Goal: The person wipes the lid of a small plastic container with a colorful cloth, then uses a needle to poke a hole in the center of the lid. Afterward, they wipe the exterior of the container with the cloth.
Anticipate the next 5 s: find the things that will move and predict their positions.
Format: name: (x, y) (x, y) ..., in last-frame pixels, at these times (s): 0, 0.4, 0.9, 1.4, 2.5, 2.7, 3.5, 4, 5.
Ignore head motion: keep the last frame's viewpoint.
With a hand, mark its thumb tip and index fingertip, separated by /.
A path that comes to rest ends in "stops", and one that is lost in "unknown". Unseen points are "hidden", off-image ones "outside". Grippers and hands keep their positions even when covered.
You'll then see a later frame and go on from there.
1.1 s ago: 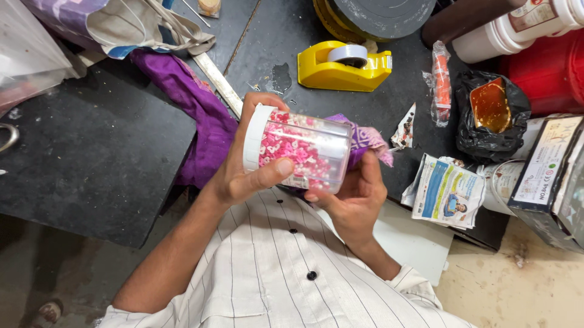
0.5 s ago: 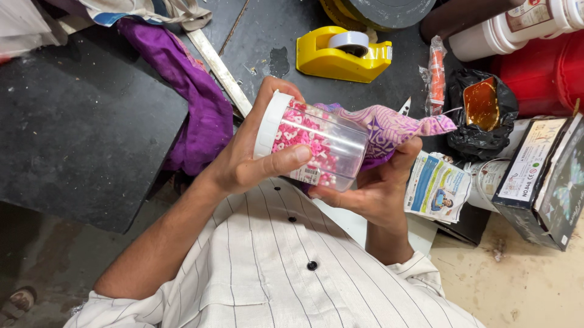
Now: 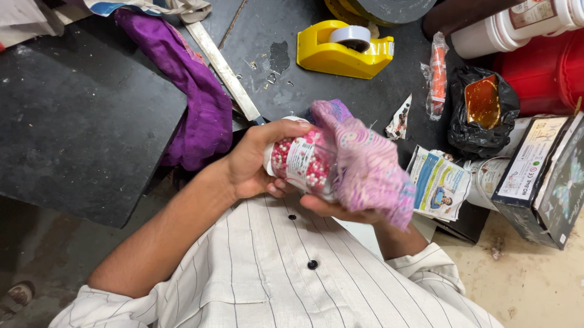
clear sprinkles jar with white lid: (301, 158) (297, 134) (294, 121) (291, 127) (283, 133) (276, 134) (279, 142) (291, 143) (236, 113)
pink and purple patterned cloth: (363, 164) (357, 138) (364, 146) (346, 147) (359, 146) (363, 154) (382, 145) (386, 150) (360, 151)
left hand: (300, 127)/(316, 141) (277, 130)/(289, 100) (268, 105)/(290, 90) (283, 97)/(293, 120) (257, 97)/(298, 126) (251, 96)/(288, 124) (258, 139)/(269, 99) (287, 170)/(264, 97) (199, 99)/(269, 101)
right hand: (299, 195)/(330, 115) (304, 179)/(348, 139) (313, 169)/(351, 142) (304, 169)/(333, 163) (310, 164)/(332, 154) (310, 175)/(314, 158) (334, 148)/(335, 134) (330, 143)/(330, 135) (381, 146)/(367, 122)

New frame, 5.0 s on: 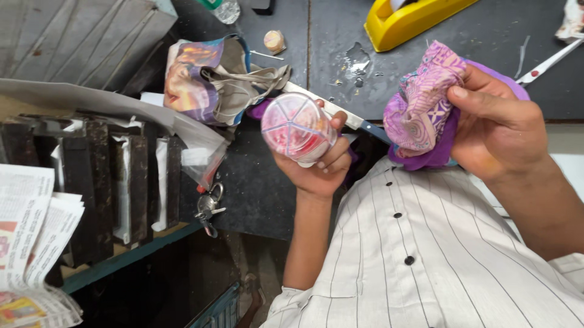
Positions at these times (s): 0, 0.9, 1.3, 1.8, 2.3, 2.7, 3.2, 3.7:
clear sprinkles jar with white lid: (297, 129) (285, 132) (297, 125) (303, 115) (370, 106) (384, 127) (390, 109) (380, 101)
pink and purple patterned cloth: (433, 108) (439, 96) (439, 101) (454, 97) (520, 96) (429, 93) (437, 91) (428, 81)
left hand: (269, 133)/(319, 106) (260, 120)/(262, 112) (269, 112)/(271, 105) (257, 120)/(297, 77) (395, 141)/(340, 62) (405, 147)/(384, 68) (405, 153)/(365, 42) (403, 134)/(361, 29)
right hand: (459, 90)/(430, 71) (477, 68)/(454, 64) (470, 80)/(438, 63) (510, 85)/(481, 73) (582, 91)/outside (407, 114)/(387, 90) (456, 107)/(463, 100) (418, 96)/(421, 79)

